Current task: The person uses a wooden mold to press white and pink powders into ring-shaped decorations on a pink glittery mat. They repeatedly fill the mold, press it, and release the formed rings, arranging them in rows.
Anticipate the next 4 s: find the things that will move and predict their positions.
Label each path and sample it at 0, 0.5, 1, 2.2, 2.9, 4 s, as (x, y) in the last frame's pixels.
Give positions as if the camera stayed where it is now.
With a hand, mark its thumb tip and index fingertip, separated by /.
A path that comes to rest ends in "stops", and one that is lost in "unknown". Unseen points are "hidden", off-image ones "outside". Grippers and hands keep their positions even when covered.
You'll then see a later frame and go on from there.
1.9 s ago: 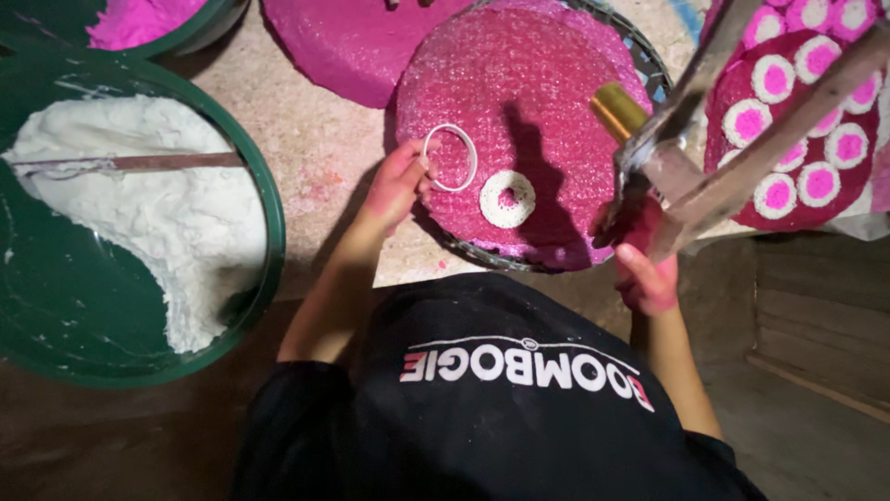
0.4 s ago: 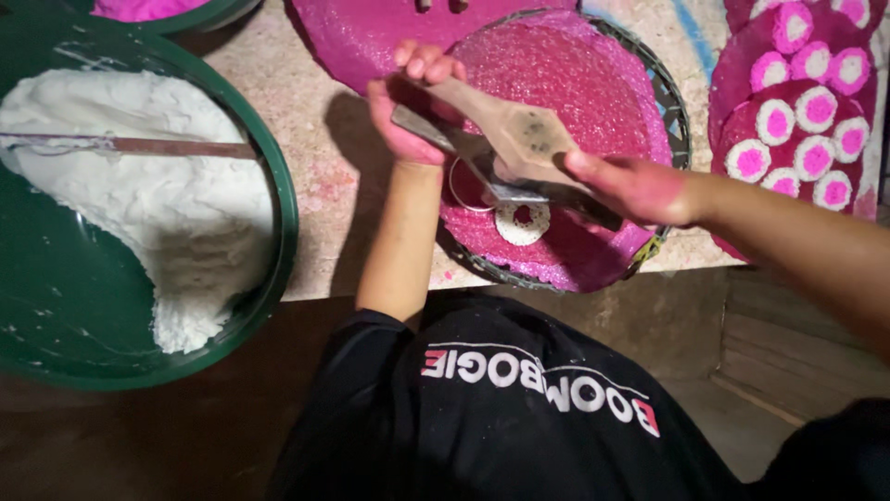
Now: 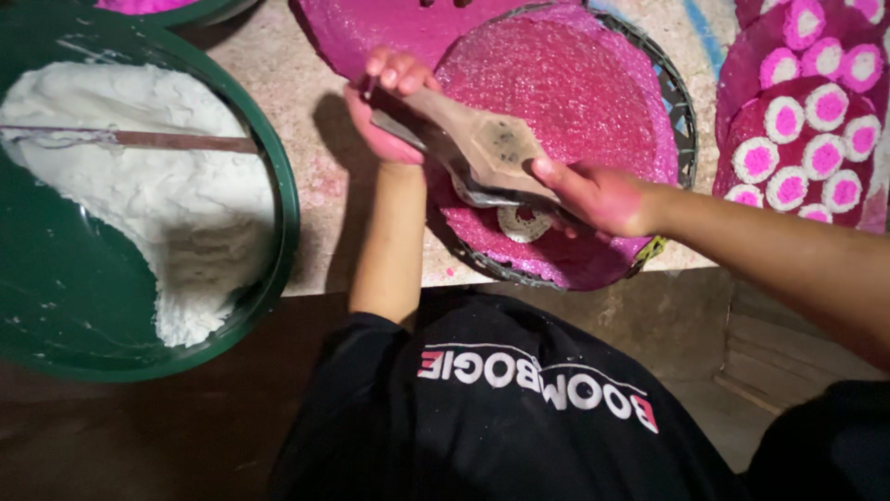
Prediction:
thin white plastic ring: (468, 183) (468, 183) (468, 183) (468, 183) (486, 164) (486, 168)
wooden dough press with brass nozzle: (494, 156) (487, 144) (541, 163) (717, 189) (670, 174) (522, 146)
round basket tray with glittery pink mat: (563, 146) (563, 146) (563, 146) (557, 147) (544, 156) (544, 156)
left hand: (351, 83)/(374, 78) (343, 59)/(371, 57) (406, 87)/(446, 79) (448, 174)/(417, 121) (476, 200)/(480, 176) (391, 79)/(416, 94)
right hand: (538, 161)/(546, 218) (525, 161)/(523, 168) (598, 177)/(584, 194) (765, 255)/(683, 218) (718, 225)/(651, 197) (556, 146)/(571, 175)

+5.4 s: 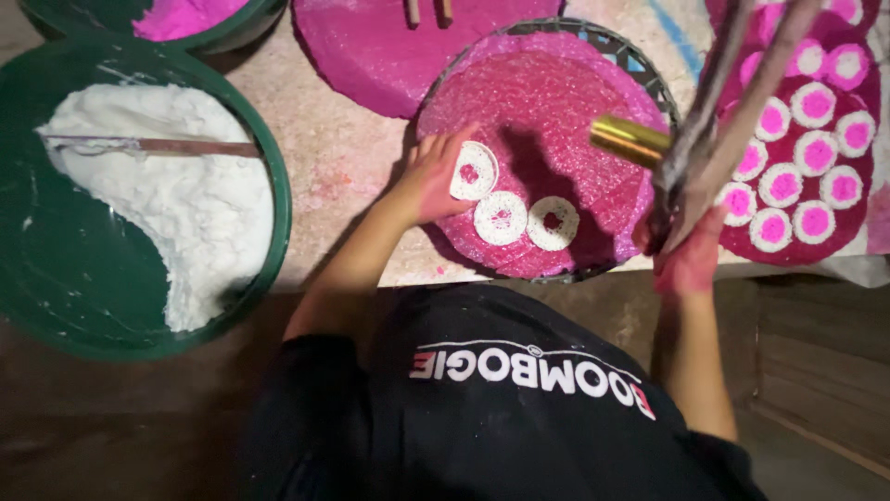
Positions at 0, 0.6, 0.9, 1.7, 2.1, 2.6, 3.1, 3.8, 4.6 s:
thin white plastic ring: (469, 170) (458, 122) stops
wooden dough press with brass nozzle: (688, 167) (562, 283) (564, 405) (40, 437) outside outside outside (66, 256) (83, 161)
wooden-handled spatula coated in white dough: (149, 145) (149, 145) (149, 145) (149, 145) (50, 168) (98, 247) (158, 292) (130, 286) (111, 208)
left hand: (473, 206)/(472, 119) (564, 272)/(599, 230) (534, 378)/(543, 369) (66, 494)/(132, 437) outside outside outside (105, 257)/(48, 189) (59, 137)/outside
right hand: (732, 210)/(663, 210) (610, 334)/(641, 276) (635, 432)/(643, 360) (87, 222)/(54, 251) (94, 182)/(74, 158) (124, 267)/(119, 252) (182, 291)/(163, 279) (196, 330)/(172, 285) (158, 249)/(88, 201)

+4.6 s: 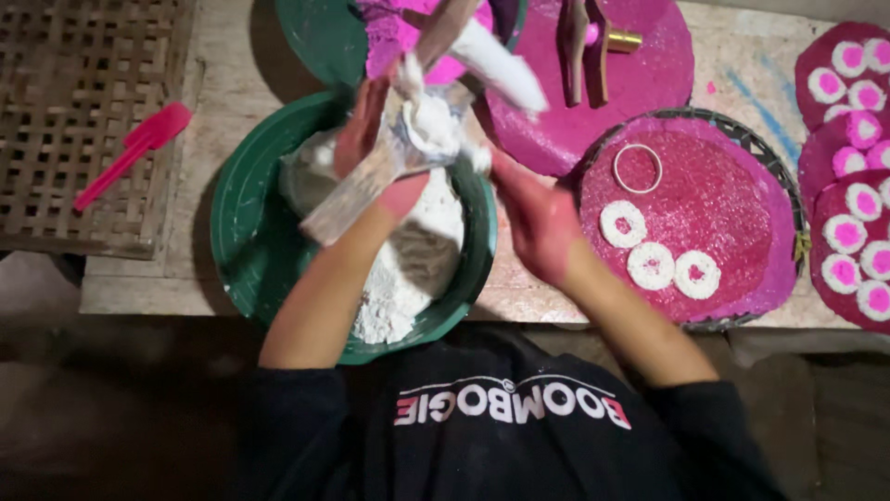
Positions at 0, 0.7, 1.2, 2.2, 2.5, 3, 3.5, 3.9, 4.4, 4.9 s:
thin white plastic ring: (637, 168) (637, 168) (637, 168) (637, 168) (637, 168) (637, 168) (644, 174) (656, 178) stops
wooden dough press with brass nozzle: (424, 132) (322, 74) (575, 230) (728, 238) (818, 227) (844, 210) (836, 188) (712, 211) (741, 163) (701, 149)
wooden-handled spatula coated in white dough: (480, 156) (463, 234) (457, 226) (445, 209) stops
round basket tray with glittery pink mat: (688, 218) (688, 218) (688, 218) (688, 218) (677, 193) (692, 179) (726, 159) stops
left hand: (418, 114)/(398, 57) (358, 101)/(344, 69) (531, 255)/(556, 250) (682, 253)/(696, 225) (608, 137)/(604, 129) (597, 199)/(580, 181) (635, 204)/(640, 197) (649, 119)/(687, 105) (669, 94)/(686, 70) (600, 73)/(623, 72)
right hand: (503, 190)/(488, 144) (483, 261)/(462, 227) (731, 195)/(688, 105) (808, 295)/(737, 249) (794, 305)/(774, 252) (808, 283)/(794, 237) (803, 269)/(787, 217) (776, 253)/(695, 264) (798, 187)/(750, 234) (745, 162)/(712, 202)

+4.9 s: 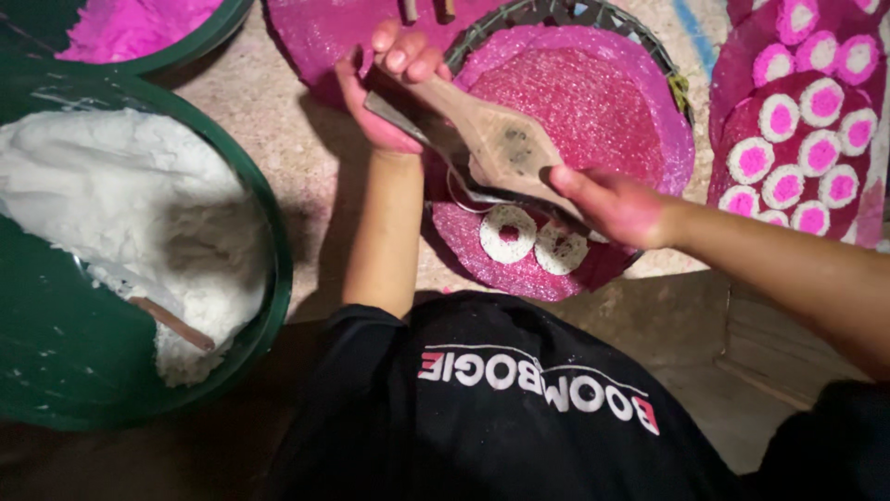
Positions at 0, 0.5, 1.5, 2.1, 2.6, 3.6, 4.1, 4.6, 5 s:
thin white plastic ring: (476, 182) (476, 182) (466, 179) (493, 91) (471, 141) (486, 179) stops
wooden dough press with brass nozzle: (508, 156) (509, 157) (679, 211) (718, 237) (699, 207) (539, 187) (515, 158) (505, 137) (562, 153)
round basket tray with glittery pink mat: (559, 143) (559, 143) (559, 143) (546, 157) (545, 155) (549, 160) stops
left hand: (350, 57)/(380, 56) (365, 66)/(395, 56) (459, 216)/(468, 120) (455, 97)/(437, 42) (448, 178)/(448, 142) (393, 66)/(449, 71) (369, 67)/(400, 86) (365, 28)/(392, 56) (440, 83)/(460, 75)
right hand: (560, 172)/(545, 203) (554, 177)/(553, 193) (754, 290)/(637, 257) (758, 318)/(654, 268) (741, 283)/(647, 242) (590, 179)/(570, 235) (555, 164)/(568, 212) (542, 157)/(544, 166) (610, 167)/(610, 193)

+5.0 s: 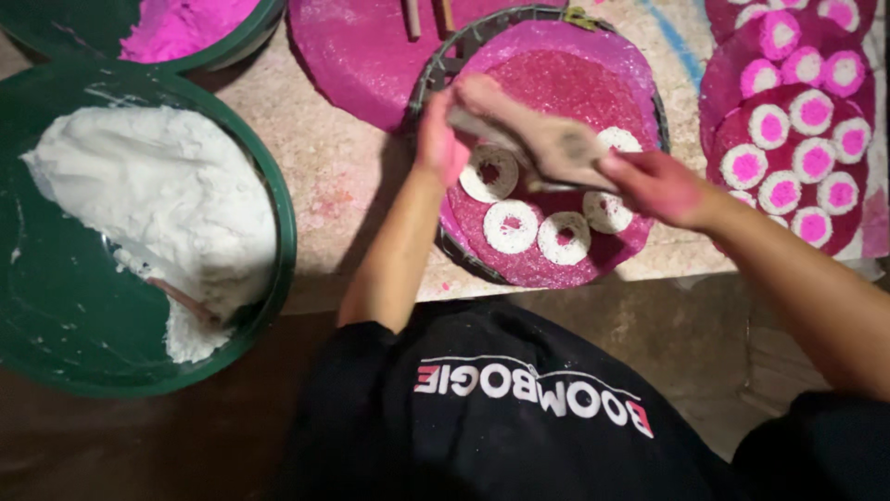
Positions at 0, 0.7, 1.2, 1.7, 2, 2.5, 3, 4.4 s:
thin white plastic ring: (488, 173) (511, 164) (523, 189) (496, 199) stops
wooden dough press with brass nozzle: (563, 150) (721, 237) (704, 244) (492, 295) (350, 438) outside outside outside
wooden-handled spatula coated in white dough: (164, 288) (164, 288) (164, 288) (164, 288) (164, 288) (142, 289) (118, 289) (69, 261)
left hand: (449, 89)/(467, 83) (503, 205)/(529, 118) (510, 185)/(548, 150) (480, 275)/(472, 195) (286, 343)/(251, 276) (22, 455)/(32, 389) outside outside
right hand: (608, 162)/(611, 189) (763, 293)/(684, 272) (739, 295)/(667, 277) (551, 334)/(554, 264) (378, 478)/(366, 400) outside (71, 333)/(68, 317) outside

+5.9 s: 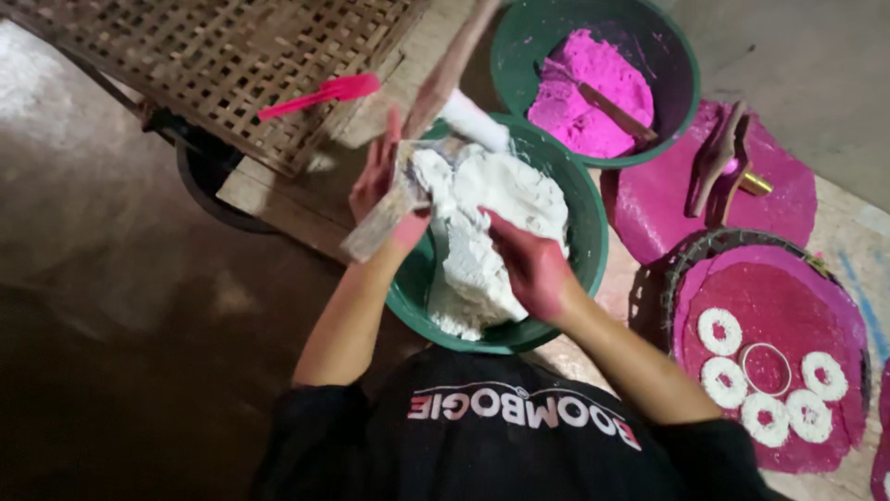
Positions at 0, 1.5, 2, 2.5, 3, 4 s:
thin white plastic ring: (765, 369) (765, 369) (765, 369) (795, 384) (803, 379) (821, 369)
wooden dough press with brass nozzle: (414, 178) (493, 352) (587, 347) outside (863, 430) (882, 368)
wooden-handled spatula coated in white dough: (476, 218) (445, 262) stops
left hand: (434, 181)/(388, 113) (465, 364)/(490, 318) (584, 296)/(600, 254) (758, 374)/(792, 369) (870, 314)/outside (809, 258)/(829, 267)
right hand: (502, 247)/(487, 208) (533, 374)/(528, 349) (620, 430)/(587, 368) outside/(883, 489) outside/(848, 484) outside/(873, 434)

